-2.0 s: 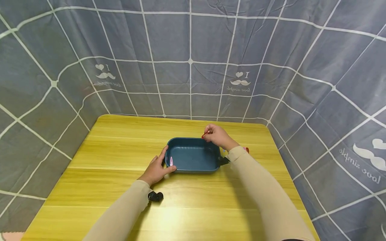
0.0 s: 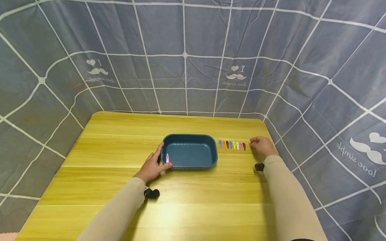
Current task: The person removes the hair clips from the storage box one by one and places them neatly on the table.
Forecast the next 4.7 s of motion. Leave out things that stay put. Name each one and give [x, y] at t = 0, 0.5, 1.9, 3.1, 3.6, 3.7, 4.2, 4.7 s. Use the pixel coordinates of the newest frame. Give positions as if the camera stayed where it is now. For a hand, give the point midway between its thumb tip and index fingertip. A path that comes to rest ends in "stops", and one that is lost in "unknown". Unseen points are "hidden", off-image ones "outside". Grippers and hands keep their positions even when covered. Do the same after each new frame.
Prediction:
right hand: [250, 143] [247, 146] [246, 146] [245, 133] [203, 134] [197, 136] [173, 150] [167, 159]

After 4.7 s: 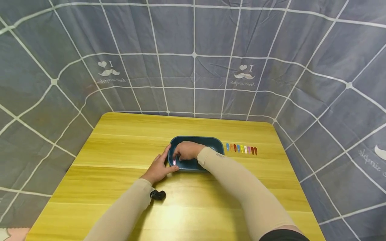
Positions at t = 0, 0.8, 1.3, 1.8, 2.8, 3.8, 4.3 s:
pink hair clip: [174, 161] [177, 162] [178, 160] [180, 151] [198, 139] [241, 130] [262, 141]
right hand: [174, 160] [174, 165] [175, 162] [179, 154] [197, 143] [237, 129] [260, 140]

